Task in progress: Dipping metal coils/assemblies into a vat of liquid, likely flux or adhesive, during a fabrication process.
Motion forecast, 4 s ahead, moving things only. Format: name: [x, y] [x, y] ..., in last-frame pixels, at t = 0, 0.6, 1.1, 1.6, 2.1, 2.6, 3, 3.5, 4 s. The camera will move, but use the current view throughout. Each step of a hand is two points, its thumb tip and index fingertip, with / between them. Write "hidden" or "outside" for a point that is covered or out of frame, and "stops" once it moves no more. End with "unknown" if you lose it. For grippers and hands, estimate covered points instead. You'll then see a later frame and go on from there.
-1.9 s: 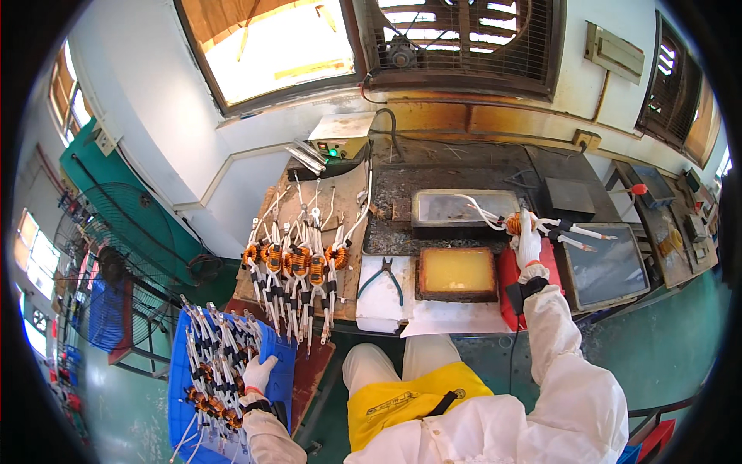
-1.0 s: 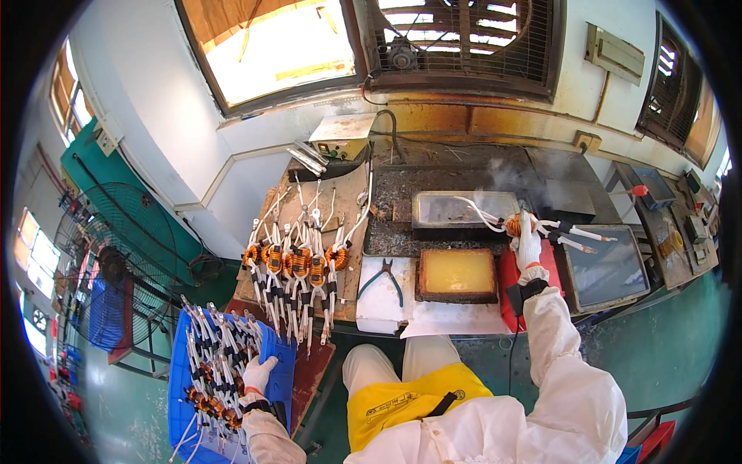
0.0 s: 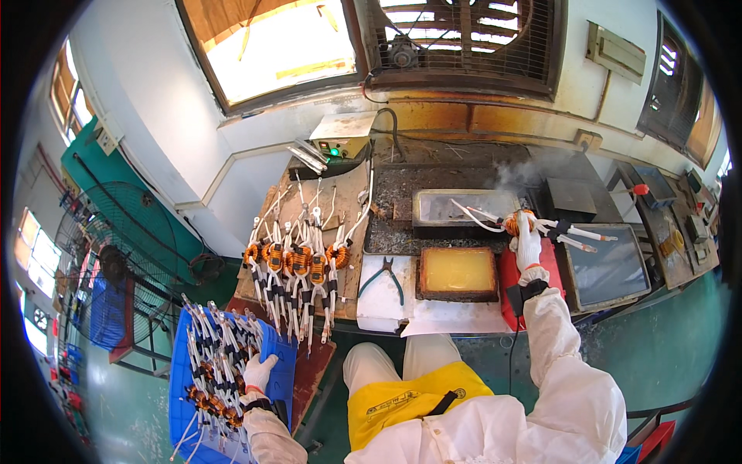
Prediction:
right hand: [523, 214]/[519, 217] [517, 216]/[518, 219] [509, 220]/[513, 225] stops

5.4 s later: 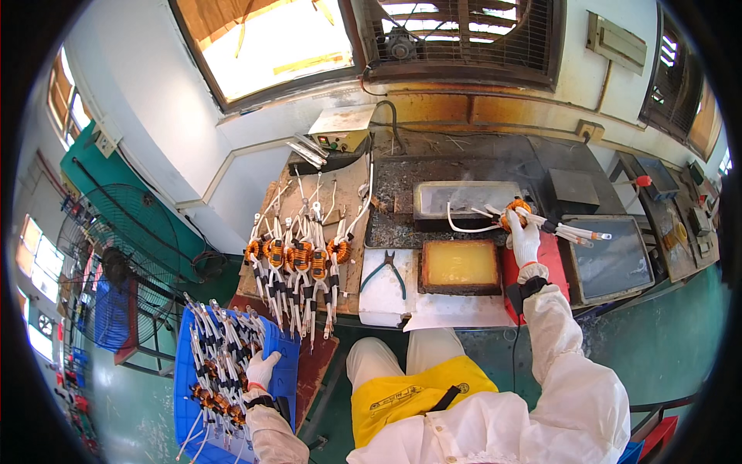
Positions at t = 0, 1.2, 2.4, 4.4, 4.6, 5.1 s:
copper toroid coil with white leads: [516, 217] [526, 212] [551, 232] [505, 282] [513, 287] [517, 300]
left hand: [276, 353]/[271, 352] [277, 353]/[270, 352] [252, 344]/[254, 344] [505, 306]/[507, 299] [508, 312]/[507, 303] [508, 322]/[509, 315]
right hand: [511, 212]/[513, 216] [523, 207]/[527, 210] [566, 223]/[555, 224] [533, 323]/[540, 313] [566, 307]/[577, 290] [582, 291]/[592, 269]

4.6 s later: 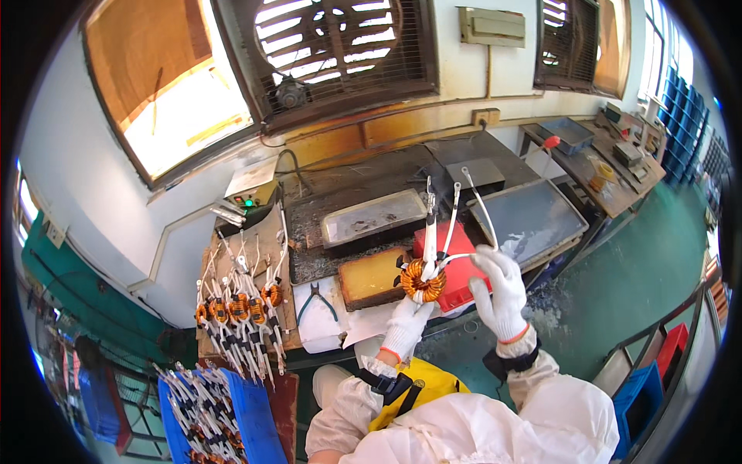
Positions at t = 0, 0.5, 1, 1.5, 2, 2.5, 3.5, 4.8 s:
copper toroid coil with white leads: [423, 281] [434, 291] [436, 301] [346, 294] [244, 319] [228, 310] [222, 312] [222, 312]
left hand: [429, 304]/[428, 297] [435, 313]/[436, 307] [431, 322]/[426, 315] [358, 315]/[359, 311] [259, 333]/[264, 340] [240, 322]/[236, 330] [231, 389]/[218, 385] [259, 437]/[264, 438]
right hand: [473, 280]/[476, 261] [488, 261]/[490, 238] [523, 232]/[515, 240] [477, 233]/[468, 233] [443, 255]/[437, 258] [447, 258]/[443, 261] [447, 253]/[442, 255] [448, 248]/[443, 249]

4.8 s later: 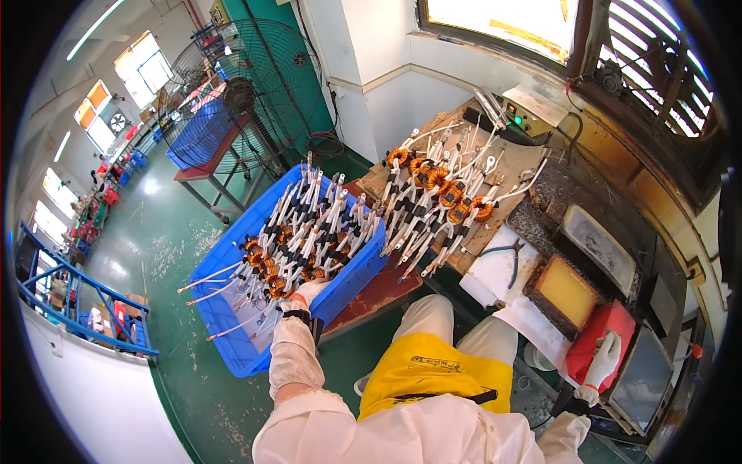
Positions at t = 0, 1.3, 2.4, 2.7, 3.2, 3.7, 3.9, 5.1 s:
copper toroid coil with white leads: hidden hidden hidden [269, 262] [279, 263] [359, 249] [416, 273] [494, 322]
left hand: [330, 283]/[330, 285] [273, 278]/[263, 276] [271, 262]/[267, 263] [263, 256]/[257, 256] [281, 257]/[272, 248] [366, 230]/[361, 233] [416, 254]/[415, 258] [518, 321]/[528, 298]
right hand: [611, 335]/[607, 330] [611, 336]/[608, 333] [607, 335]/[604, 334] [607, 335]/[604, 334] [619, 328]/[615, 325] [547, 316]/[546, 301] [551, 311]/[551, 283] [488, 349]/[482, 325]

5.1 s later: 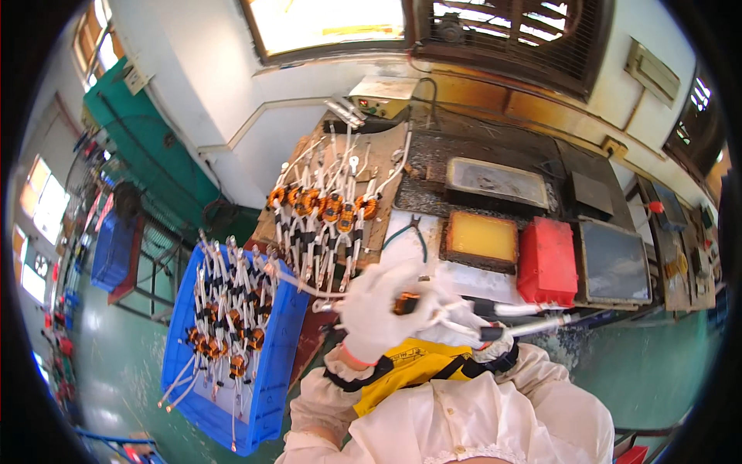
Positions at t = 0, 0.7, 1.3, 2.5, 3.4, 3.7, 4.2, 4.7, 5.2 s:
copper toroid coil with white leads: [406, 304] [483, 269] [478, 274] [528, 267] [535, 267] [529, 266] [527, 267] [533, 268] [542, 260]
left hand: [424, 293]/[417, 270] [351, 278]/[353, 263] [420, 277]/[424, 264] [380, 257]/[396, 260] [466, 269]/[472, 276] [462, 269]/[470, 275] [462, 268]/[468, 275] [471, 271]/[478, 279] [480, 268]/[491, 280]
right hand: [419, 329]/[403, 311] [474, 293]/[461, 269] [460, 300]/[462, 276] [530, 287]/[522, 270] [518, 280]/[533, 269] [507, 280]/[527, 272] [506, 281]/[526, 272] [508, 279]/[529, 271] [525, 272]/[531, 268]

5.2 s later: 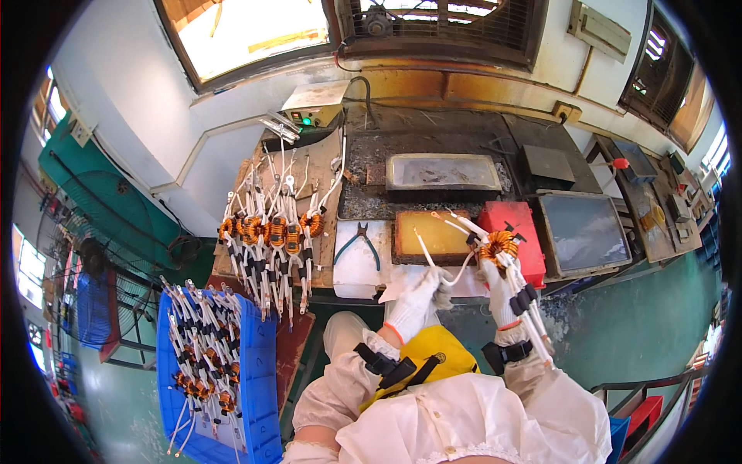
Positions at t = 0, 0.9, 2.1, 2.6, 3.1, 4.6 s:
copper toroid coil with white leads: [500, 248] [520, 197] [510, 190] [508, 189] [509, 184] [503, 177]
left hand: [433, 270]/[448, 279] [250, 318]/[242, 316] [250, 328]/[246, 334] stops
right hand: [485, 263]/[491, 257] [527, 186]/[516, 200] [516, 176]/[507, 194] [512, 175]/[508, 189] [503, 176]/[508, 188] [487, 185]/[503, 181]

